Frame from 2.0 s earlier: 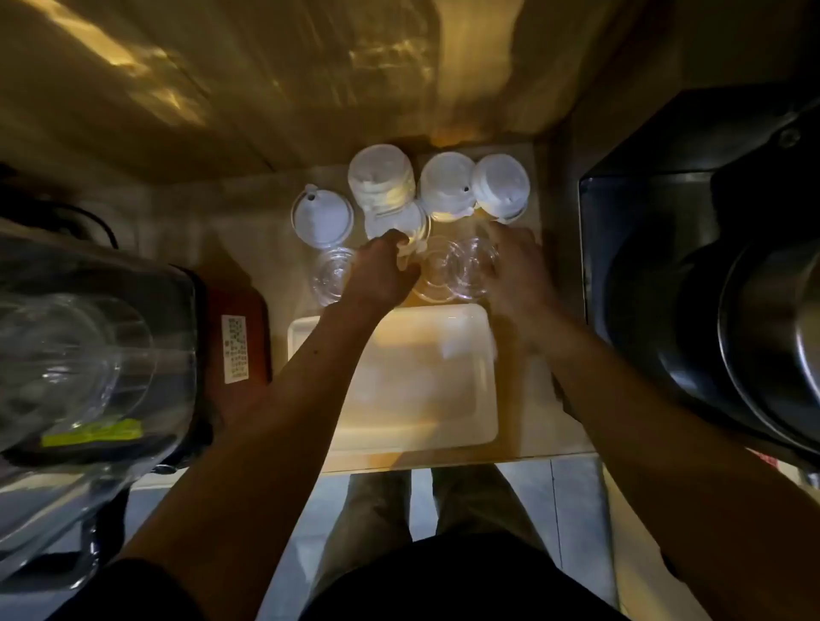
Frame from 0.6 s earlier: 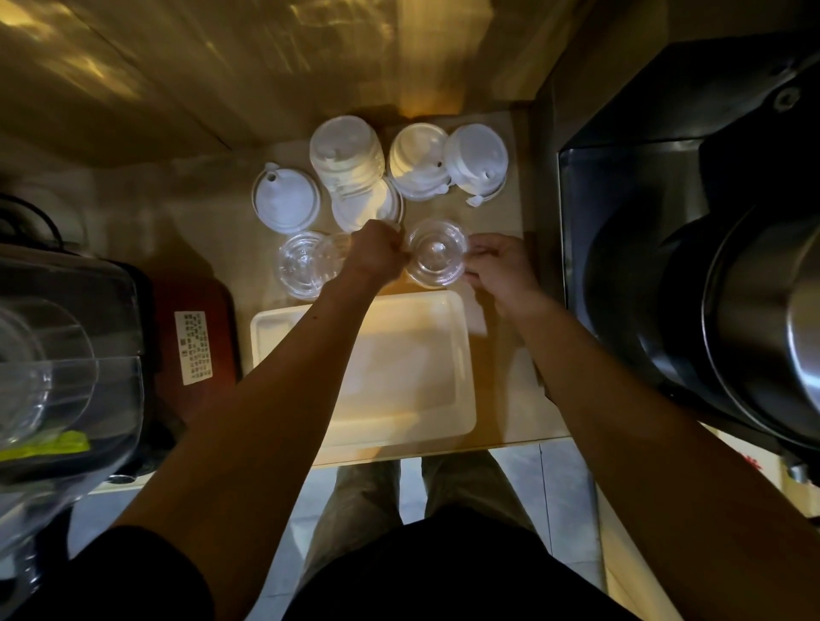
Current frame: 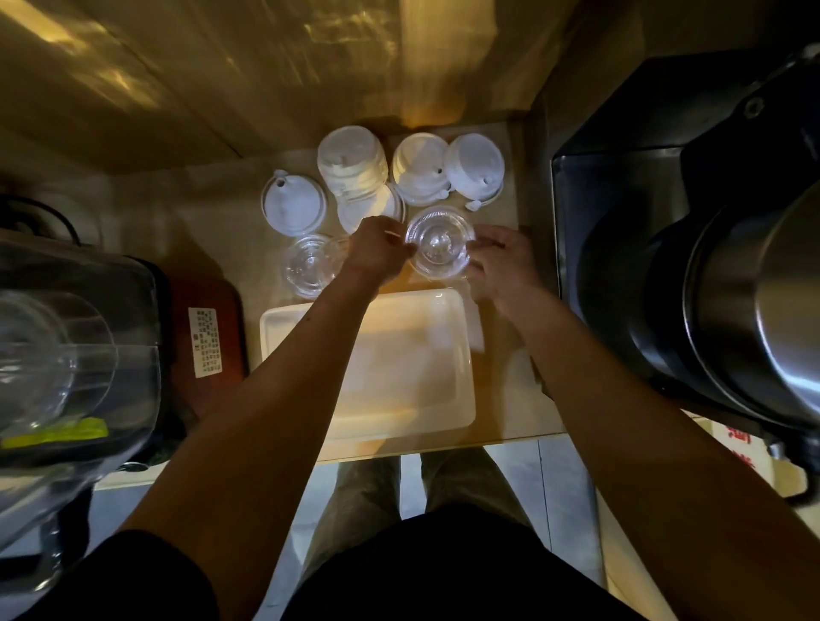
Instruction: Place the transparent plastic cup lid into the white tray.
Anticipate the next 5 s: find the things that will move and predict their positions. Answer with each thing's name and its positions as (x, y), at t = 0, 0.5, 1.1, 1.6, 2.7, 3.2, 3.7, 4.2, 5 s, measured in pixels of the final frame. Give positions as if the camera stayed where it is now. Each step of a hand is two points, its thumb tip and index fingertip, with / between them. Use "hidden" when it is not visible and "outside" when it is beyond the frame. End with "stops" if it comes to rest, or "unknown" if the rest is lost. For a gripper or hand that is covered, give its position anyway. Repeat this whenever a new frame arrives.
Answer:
clear plastic cup lid stack: (439, 242) (437, 234) (378, 303) (338, 348) (326, 348) (325, 341) (319, 344) (327, 345) (327, 345)
left hand: (416, 248)/(405, 235) (404, 241)/(396, 228) (343, 319)/(332, 301) (307, 372)/(297, 348) (319, 396)/(312, 379) (317, 387)/(311, 367) (316, 389)/(312, 360) (314, 387)/(295, 366) (313, 360)/(312, 340)
right hand: (465, 249)/(465, 233) (467, 243)/(467, 225) (412, 307)/(414, 288) (373, 342)/(368, 327) (366, 344)/(337, 334) (355, 339)/(340, 339) (352, 340)/(331, 337) (368, 347)/(354, 342) (389, 340)/(383, 319)

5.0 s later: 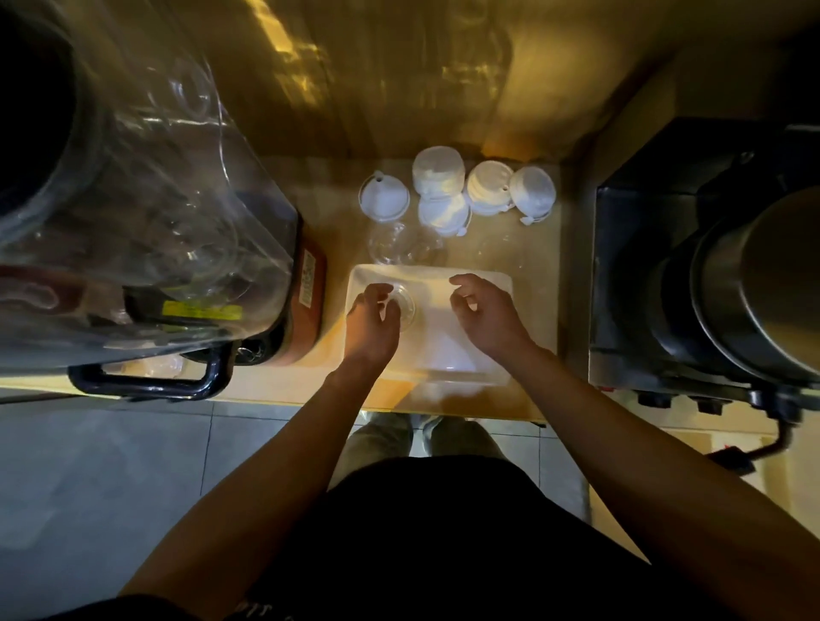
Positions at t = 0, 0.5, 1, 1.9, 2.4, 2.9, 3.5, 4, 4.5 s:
clear plastic cup lid: (424, 247) (424, 247) (424, 247) (424, 247) (420, 243) (413, 230) (424, 237) (434, 257) (434, 266)
clear plastic cup lid: (500, 251) (500, 251) (500, 251) (500, 251) (500, 251) (495, 238) (474, 234) (446, 255) (437, 268)
left hand: (392, 302)/(391, 290) (436, 267)/(436, 246) (433, 246)/(430, 222) (426, 260)/(408, 224) (422, 243)/(406, 224) (418, 234)/(405, 225) (423, 242)/(415, 233) (421, 251)/(428, 245) (406, 262)/(420, 247)
right hand: (453, 299)/(449, 285) (496, 262)/(492, 239) (503, 254)/(503, 231) (496, 270)/(508, 244) (503, 257)/(510, 243) (519, 237)/(514, 231) (496, 235)/(501, 226) (473, 250)/(477, 240) (463, 259)/(465, 249)

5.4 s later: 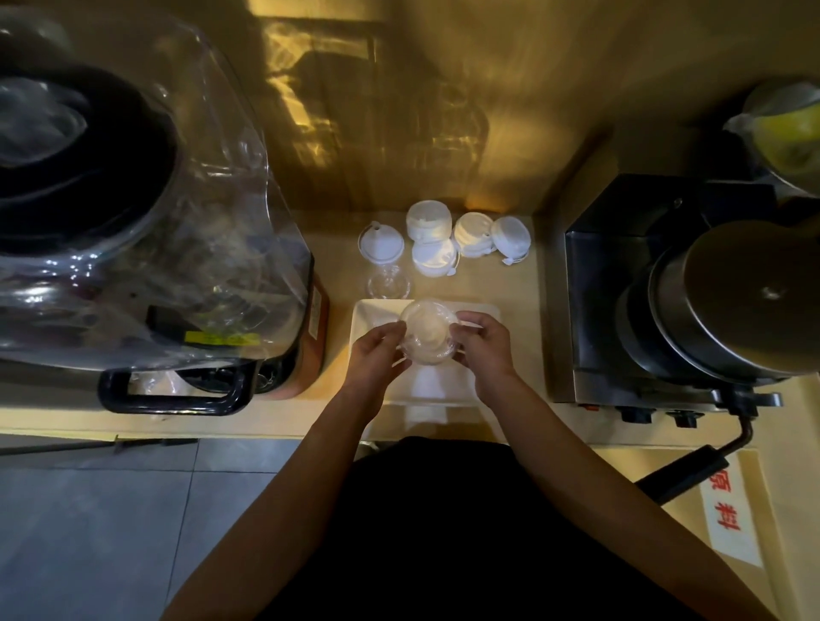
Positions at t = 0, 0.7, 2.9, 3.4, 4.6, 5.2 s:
clear plastic cup lid: (428, 330) (409, 347) (391, 334) stops
clear plastic cup lid: (428, 330) (409, 347) (391, 334) stops
left hand: (402, 326)/(409, 328) (386, 353)/(384, 351) (376, 358)/(372, 353) (378, 365)/(367, 359) (374, 363)/(369, 342) (380, 319)/(379, 306)
right hand: (452, 330)/(455, 317) (433, 342)/(431, 332) (413, 345)/(400, 327) (412, 345)/(411, 326) (436, 347)/(429, 333) (441, 309)/(435, 297)

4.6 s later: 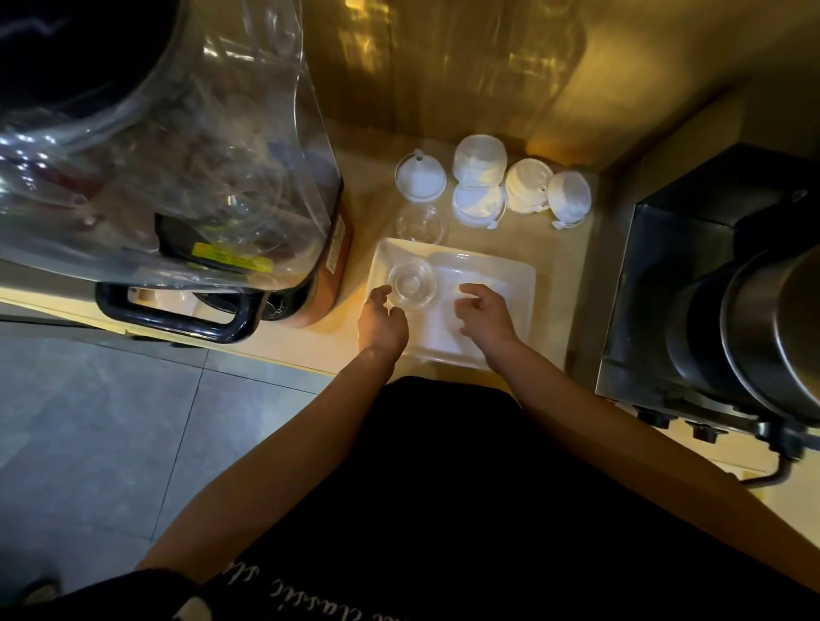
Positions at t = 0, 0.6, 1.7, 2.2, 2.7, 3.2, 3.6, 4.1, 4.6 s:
clear plastic cup lid: (420, 224) (420, 224) (420, 224) (422, 228) (419, 224) (430, 200) (445, 198) (468, 226) (484, 253)
left hand: (390, 311)/(389, 287) (405, 266)/(406, 252) (399, 213)/(390, 195) (399, 215)/(393, 213) (402, 214)/(393, 212) (413, 192)/(406, 184) (429, 186)/(422, 185) (448, 209)/(439, 211) (456, 251)/(455, 240)
right hand: (459, 307)/(455, 289) (473, 268)/(469, 252) (447, 223)/(454, 212) (442, 231)/(447, 223) (442, 233)/(441, 231) (448, 204)/(450, 196) (468, 199)/(471, 194) (491, 229)/(493, 225) (514, 256)/(514, 251)

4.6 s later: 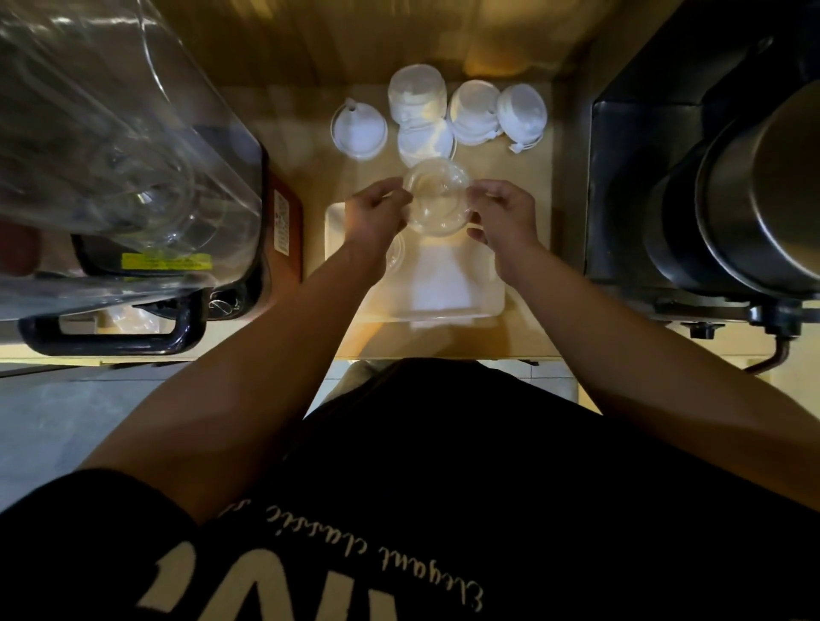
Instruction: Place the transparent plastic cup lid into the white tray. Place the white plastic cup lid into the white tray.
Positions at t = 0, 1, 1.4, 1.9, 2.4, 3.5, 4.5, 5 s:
clear plastic cup lid: (437, 196) (433, 260) (437, 259) (443, 247) stops
left hand: (407, 200)/(405, 188) (402, 273)/(400, 257) (404, 268)/(401, 257) (408, 275)/(425, 256) (412, 280)/(435, 259) (416, 287)/(410, 252) (405, 243)/(404, 233) (404, 205)/(399, 191)
right hand: (469, 191)/(469, 186) (465, 257)/(465, 247) (473, 271)/(465, 254) (471, 258)/(470, 250) (468, 259)/(465, 239) (465, 262)/(454, 246) (465, 248)/(468, 228) (470, 224)/(474, 194)

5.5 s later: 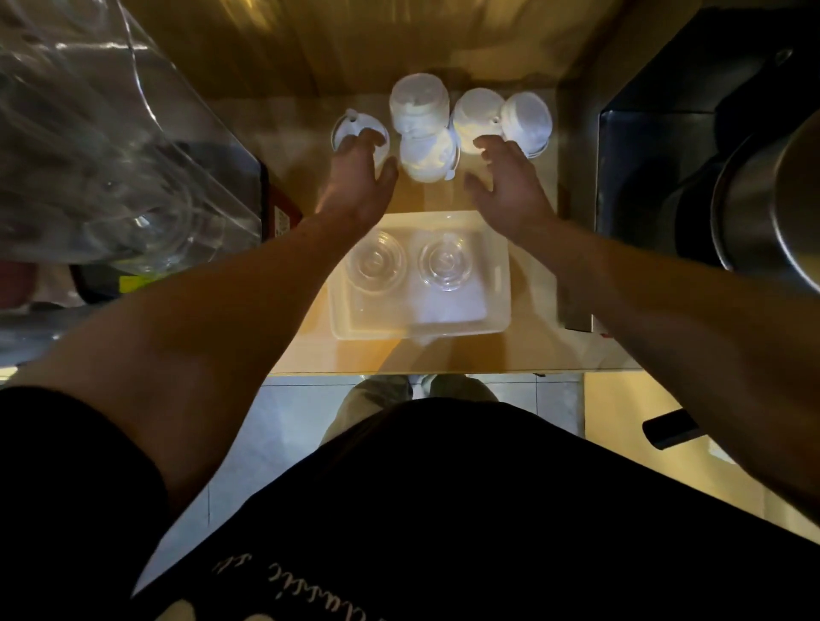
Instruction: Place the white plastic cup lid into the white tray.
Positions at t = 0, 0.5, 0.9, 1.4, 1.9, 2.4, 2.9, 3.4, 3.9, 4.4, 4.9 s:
white plastic cup lid stack: (419, 104) (419, 104) (419, 104) (421, 101) (421, 100) (416, 96) (430, 121) (447, 190) (446, 244) (419, 296) (399, 311)
left hand: (392, 159)/(380, 141) (388, 112)/(374, 110) (391, 87)/(378, 94) (407, 82)/(395, 88) (405, 86)/(397, 99) (405, 74)/(401, 87) (408, 104)/(412, 109) (420, 186)/(417, 173) (428, 247)/(424, 219) (400, 304)/(392, 279) (369, 312)/(365, 300)
right hand: (467, 180)/(477, 152) (452, 102)/(465, 86) (445, 88)/(445, 89) (440, 83)/(440, 84) (442, 87)/(442, 92) (434, 88)/(442, 88) (450, 116)/(458, 114) (464, 193)/(466, 188) (458, 228)/(462, 229) (412, 279)/(432, 266) (416, 305)/(423, 288)

